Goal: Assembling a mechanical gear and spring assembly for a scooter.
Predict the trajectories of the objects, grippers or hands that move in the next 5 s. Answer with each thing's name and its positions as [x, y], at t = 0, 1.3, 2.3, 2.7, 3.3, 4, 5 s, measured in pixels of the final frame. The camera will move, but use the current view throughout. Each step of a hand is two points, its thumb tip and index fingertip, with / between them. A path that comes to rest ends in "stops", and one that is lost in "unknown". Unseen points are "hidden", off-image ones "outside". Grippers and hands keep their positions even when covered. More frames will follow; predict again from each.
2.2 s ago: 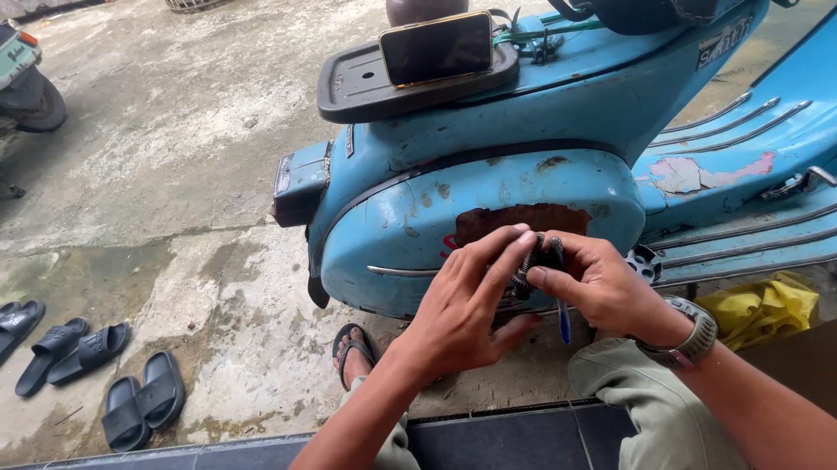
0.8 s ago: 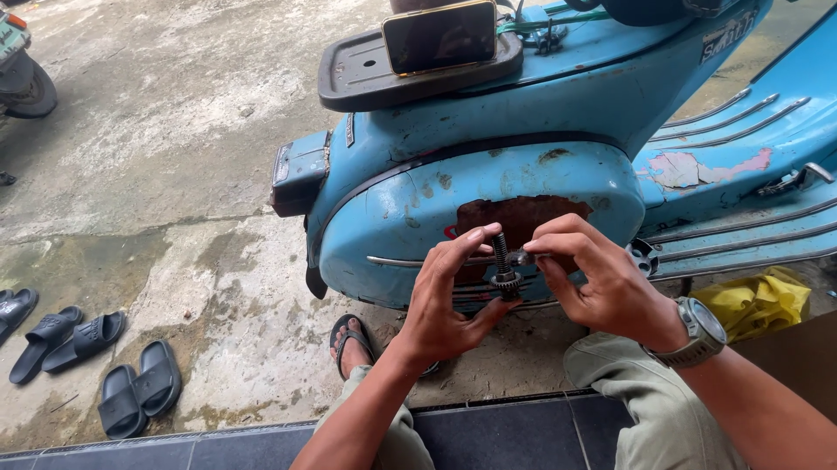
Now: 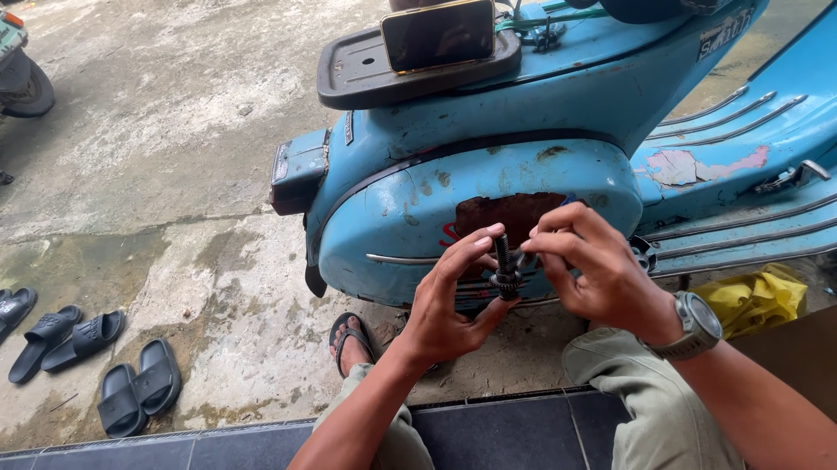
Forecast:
metal gear on threaded shaft: [505, 272] [500, 274] [502, 279] [501, 280] [503, 275] [510, 278] [515, 287]
small blue-handled brush: [532, 257] [539, 239] [534, 247] [536, 243] [539, 241] [544, 240] [547, 290]
left hand: [518, 294]/[490, 236] [511, 288]/[497, 243] [517, 295]/[496, 233] [511, 293]/[497, 230] [510, 294]/[497, 229] [517, 300]/[502, 229] [524, 302]/[515, 243]
right hand: [536, 252]/[518, 252] [536, 263]/[515, 260] [524, 274]/[505, 259] [527, 274]/[508, 260] [528, 273]/[507, 266] [537, 271]/[516, 268] [527, 285]/[514, 284]

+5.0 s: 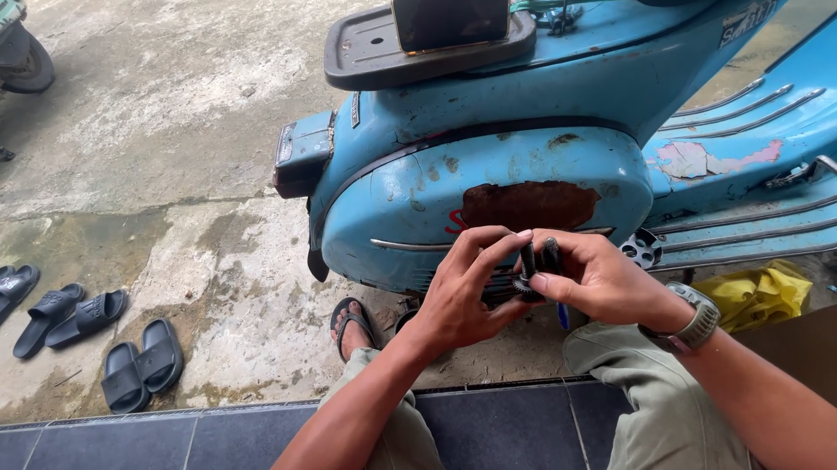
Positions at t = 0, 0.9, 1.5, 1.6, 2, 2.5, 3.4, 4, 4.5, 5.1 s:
metal gear on threaded shaft: [524, 275] [524, 250] [519, 250] [522, 249] [525, 248] [499, 232] [509, 247] [511, 254] [506, 248] [504, 248]
small blue-handled brush: [557, 279] [553, 270] [564, 266] [566, 260] [568, 252] [553, 226] [549, 219] [554, 221] [558, 210] [560, 212]
left hand: [533, 291]/[527, 231] [519, 272]/[498, 235] [506, 266]/[505, 239] [510, 267]/[508, 239] [514, 265]/[510, 217] [495, 254]/[498, 220] [503, 266]/[507, 237] [503, 268]/[513, 237] [500, 269]/[503, 234] [498, 259]/[505, 224]
right hand: [536, 274]/[523, 272] [540, 242]/[528, 232] [530, 250]/[524, 239] [532, 249]/[526, 238] [538, 257]/[526, 227] [561, 231]/[547, 202] [547, 241]/[550, 229] [541, 241]/[539, 237] [543, 233]/[541, 229] [546, 224]/[546, 222]

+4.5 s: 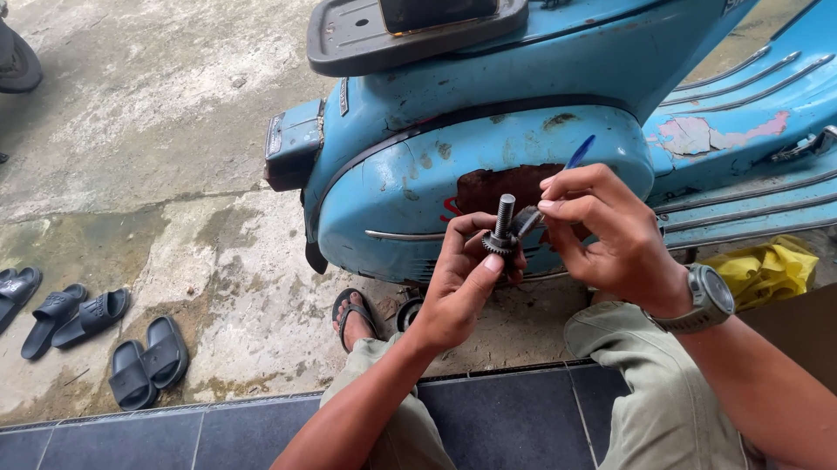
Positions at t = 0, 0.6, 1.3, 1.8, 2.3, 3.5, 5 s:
metal gear on threaded shaft: [500, 238] [497, 237] [491, 234] [505, 236] [514, 252] [511, 241] [498, 230]
small blue-handled brush: [552, 196] [553, 199] [555, 203] [589, 249] [570, 279] [576, 273] [581, 268]
small metal nut: hidden hidden hidden [506, 235] [520, 252] [516, 240] [510, 229]
left hand: [494, 259]/[497, 222] [491, 249]/[497, 212] [469, 240]/[484, 211] [483, 244]/[485, 221] [499, 256]/[501, 236] [490, 251]/[492, 227] [494, 250]/[482, 200]
right hand: [536, 220]/[535, 217] [540, 212]/[540, 209] [539, 225]/[536, 221] [539, 251]/[541, 211] [512, 260]/[510, 241] [521, 252]/[514, 224] [529, 238]/[507, 214]

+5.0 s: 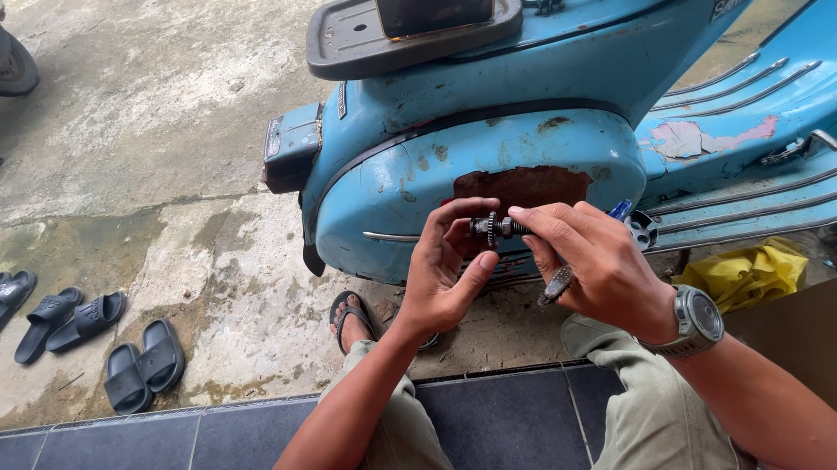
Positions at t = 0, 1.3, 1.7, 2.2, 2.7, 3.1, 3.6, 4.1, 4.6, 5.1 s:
metal gear on threaded shaft: [494, 228] [498, 230] [496, 229] [523, 241] [523, 240] [519, 238] [505, 235] [506, 235] [511, 237] [522, 248]
small blue-handled brush: [575, 265] [567, 268] [573, 270] [590, 255] [587, 261] [591, 259] [588, 265] [586, 266] [601, 271] [596, 263]
small metal nut: [506, 227] [509, 229] [510, 228] [525, 237] [523, 237] [522, 235] [515, 229] [521, 230] [524, 233] [526, 241]
left hand: [490, 249]/[479, 200] [493, 245]/[488, 217] [489, 238]/[484, 214] [517, 259]/[517, 234] [520, 259]/[514, 217] [513, 256]/[505, 214] [502, 250]/[494, 210] [504, 250]/[495, 213] [505, 253]/[497, 206] [526, 268]/[521, 225]
right hand: [525, 236]/[504, 213] [528, 237]/[507, 212] [524, 237]/[513, 213] [532, 223]/[518, 198] [531, 230]/[512, 207] [537, 230]/[520, 213] stops

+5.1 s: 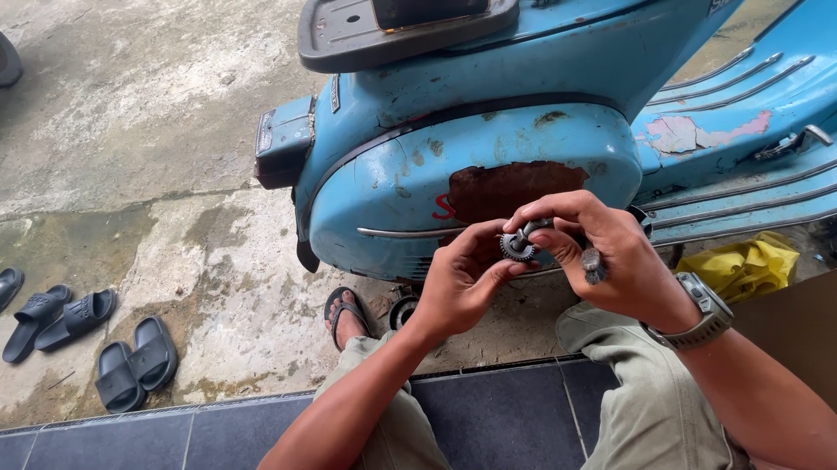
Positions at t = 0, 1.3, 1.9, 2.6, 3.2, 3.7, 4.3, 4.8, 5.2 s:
small blue-handled brush: [592, 260] [596, 256] [606, 251] [615, 238] [609, 230] [591, 232] [595, 232] [616, 226] [601, 234]
left hand: [521, 265]/[516, 221] [530, 267]/[531, 237] [516, 260]/[519, 240] [513, 261]/[523, 241] [517, 264]/[528, 247] [519, 265]/[529, 249] [521, 269]/[531, 252] [522, 270]/[530, 252] [516, 265]/[525, 245]
right hand: [533, 231]/[522, 210] [529, 234]/[519, 218] [535, 227]/[520, 180] [550, 217]/[545, 169] [543, 222]/[539, 168] [529, 235]/[528, 172] [529, 239]/[527, 173] [544, 234]/[538, 177] [533, 237]/[532, 192]

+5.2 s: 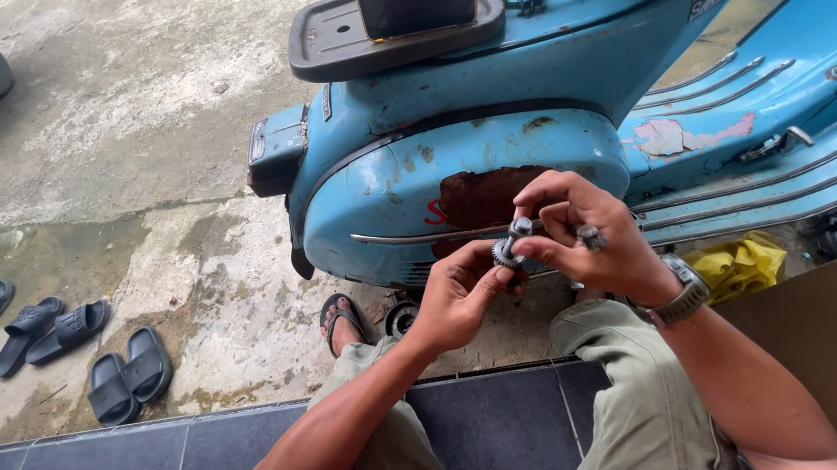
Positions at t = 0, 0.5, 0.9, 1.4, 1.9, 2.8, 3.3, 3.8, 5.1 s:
small blue-handled brush: [588, 236] [586, 237] [604, 226] [605, 227] [601, 237] [596, 250] [596, 252] [596, 250] [605, 236]
small metal nut: [521, 228] [510, 220] [516, 223] [518, 223] [521, 226] [519, 227] [521, 226] [521, 221] [524, 206]
right hand: [523, 241]/[521, 197] [518, 228]/[511, 200] [534, 217]/[522, 178] [538, 209]/[521, 181] [537, 221]/[520, 188] [525, 233]/[509, 204] [525, 232]/[507, 201] [528, 230]/[515, 200] [530, 217]/[523, 198]

